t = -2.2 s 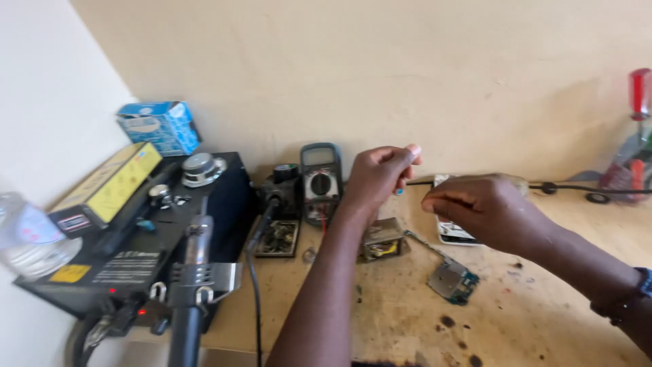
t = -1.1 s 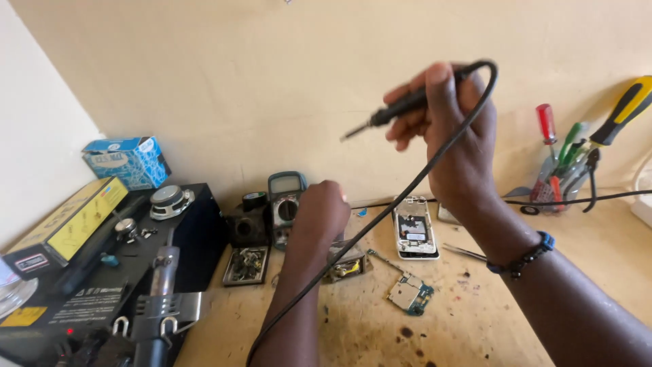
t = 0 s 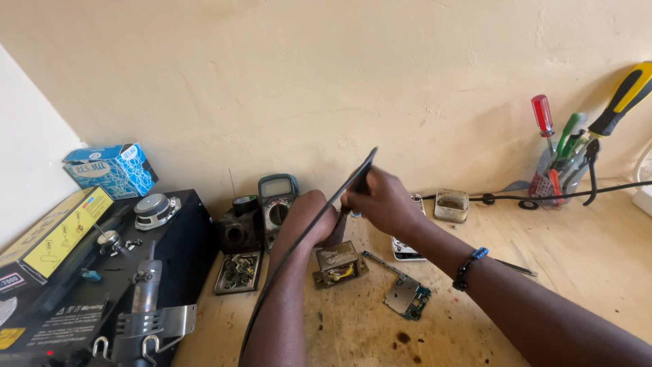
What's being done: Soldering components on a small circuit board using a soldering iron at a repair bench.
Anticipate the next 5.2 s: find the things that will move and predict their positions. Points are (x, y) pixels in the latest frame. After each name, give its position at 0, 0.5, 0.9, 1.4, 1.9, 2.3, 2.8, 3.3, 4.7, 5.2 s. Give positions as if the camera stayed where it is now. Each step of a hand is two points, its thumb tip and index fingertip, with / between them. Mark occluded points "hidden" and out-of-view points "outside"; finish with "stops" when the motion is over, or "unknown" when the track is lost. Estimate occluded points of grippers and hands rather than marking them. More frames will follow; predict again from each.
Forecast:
black soldering iron: (356, 189) (368, 188) (390, 176) (394, 174) (398, 176) (367, 198) (371, 195) (373, 193) (441, 171) (441, 183)
small phone circuit board: (406, 298) (406, 298) (406, 298) (406, 298) (406, 298) (406, 298) (406, 298) (406, 298) (400, 294) (388, 266)
small metal transformer with yellow tape: (339, 265) (339, 265) (341, 272) (351, 253) (344, 226) (341, 212) (339, 213) (342, 213) (333, 214) (333, 214)
left hand: (329, 214)/(329, 224) (328, 216)/(325, 224) (367, 267)/(349, 248) (344, 280)/(342, 259) (343, 217)/(336, 217) (333, 215)/(331, 215) (332, 218)/(336, 204) (337, 222)/(339, 207) (393, 309)/(386, 280) (385, 267)/(380, 246)
right hand: (346, 199)/(350, 197) (360, 199)/(362, 192) (376, 178)/(378, 174) (385, 174)/(385, 170) (389, 174)/(389, 170) (359, 206)/(359, 198) (359, 209)/(357, 200) (362, 208)/(359, 199) (430, 176)/(429, 168) (433, 188)/(430, 181)

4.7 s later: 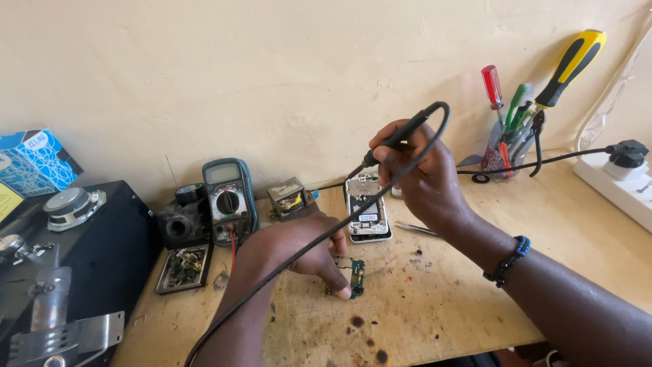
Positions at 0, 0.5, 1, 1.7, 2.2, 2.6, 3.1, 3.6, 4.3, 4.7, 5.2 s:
black soldering iron: (389, 144) (389, 157) (433, 120) (396, 162) (382, 195) (374, 199) (373, 202) (369, 213) (366, 217) stops
small phone circuit board: (347, 276) (339, 246) (335, 198) (331, 214) (324, 266) (328, 292) stops
left hand: (344, 290)/(338, 261) (338, 248)/(334, 226) (329, 199)/(328, 191) (322, 205)/(328, 202) (325, 252)/(333, 240) (328, 266)/(338, 248) (328, 279)/(334, 261) stops
right hand: (377, 149)/(376, 142) (381, 163)/(378, 156) (426, 123)/(422, 118) (385, 169)/(383, 159) (363, 206)/(369, 195) (353, 203)/(349, 192) (352, 214)/(349, 204) (353, 223)/(349, 213) (349, 226)/(348, 216) stops

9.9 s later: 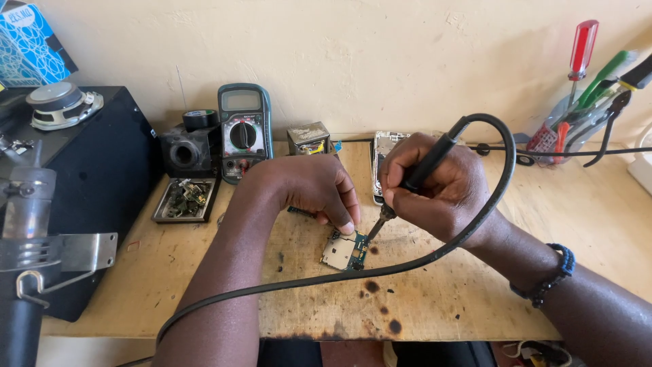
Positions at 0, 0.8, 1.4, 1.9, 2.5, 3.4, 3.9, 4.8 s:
black soldering iron: (413, 180) (414, 180) (412, 182) (413, 182) (414, 180) (422, 171) (437, 130) (432, 148)
small phone circuit board: (344, 251) (344, 250) (344, 251) (345, 250) (345, 251) (345, 251) (353, 249) (363, 246)
left hand: (350, 236)/(355, 221) (350, 234)/(354, 222) (351, 235)/(355, 222) (351, 236)/(355, 222) (350, 235)/(355, 222) (350, 236)/(354, 224) (357, 228)/(356, 226) (293, 61)/(349, 144)
right hand: (382, 188)/(389, 181) (385, 189)/(389, 184) (383, 191)/(388, 185) (383, 190)/(388, 185) (384, 192)/(389, 188) (391, 180)/(396, 173) (413, 125)/(426, 123) (418, 119)/(413, 123)

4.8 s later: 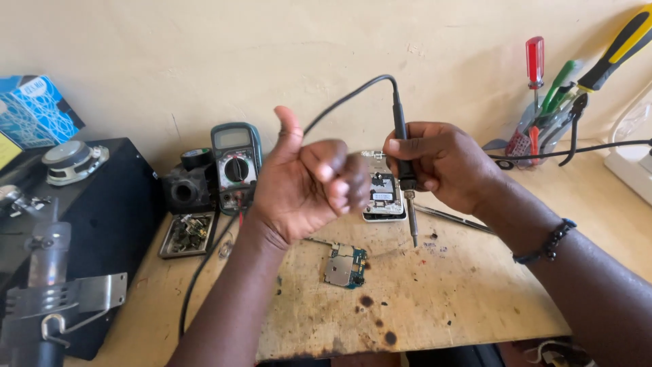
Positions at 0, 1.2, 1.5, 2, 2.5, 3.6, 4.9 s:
black soldering iron: (405, 168) (409, 171) (407, 182) (399, 188) (402, 186) (354, 141) (383, 133)
small phone circuit board: (345, 266) (340, 254) (342, 254) (342, 254) (342, 255) (347, 264) (347, 264)
left hand: (268, 110)/(322, 177) (346, 264)/(334, 248) (345, 265)/(344, 237) (345, 263)/(344, 236) (345, 262)/(346, 237) (266, 119)/(283, 139) (294, 212)/(293, 221)
right hand: (388, 144)/(386, 147) (393, 183)/(397, 170) (387, 193)/(395, 182) (380, 198)/(385, 191) (383, 195)/(388, 188) (341, 139)/(348, 134) (367, 132)/(380, 128)

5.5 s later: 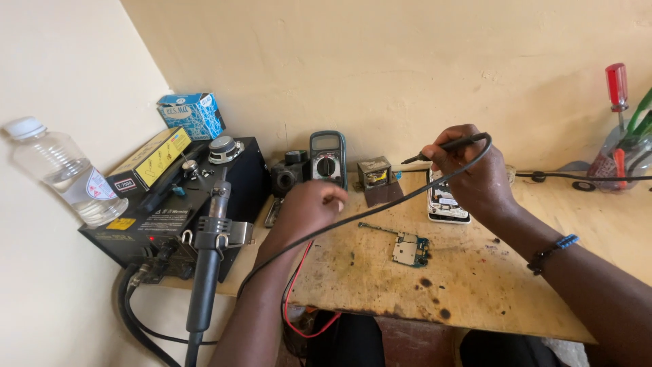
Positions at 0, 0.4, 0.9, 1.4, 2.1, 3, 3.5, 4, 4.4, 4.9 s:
black soldering iron: (440, 150) (454, 146) (479, 146) (495, 140) (476, 169) (477, 146) (461, 149) (453, 154) (452, 151) (453, 146)
short piece of solder wire: hidden (362, 197) hidden hidden hidden hidden (415, 169) (422, 182) (431, 174) (424, 188)
left hand: (343, 205)/(350, 200) (359, 179)/(365, 181) (411, 221)/(424, 224) (392, 168)/(401, 148) (412, 227)/(415, 221) (411, 188)/(411, 195) (403, 164)/(420, 179) (412, 169)/(427, 186) (413, 169)/(426, 172) (419, 179)/(422, 179)
right hand: (426, 145)/(437, 144) (442, 133)/(450, 138) (466, 128)/(463, 128) (497, 133)/(489, 133) (462, 161)/(458, 168) (478, 150)/(473, 144) (450, 171)/(438, 158) (436, 175)/(431, 162) (444, 176)/(435, 158) (435, 175)/(432, 154)

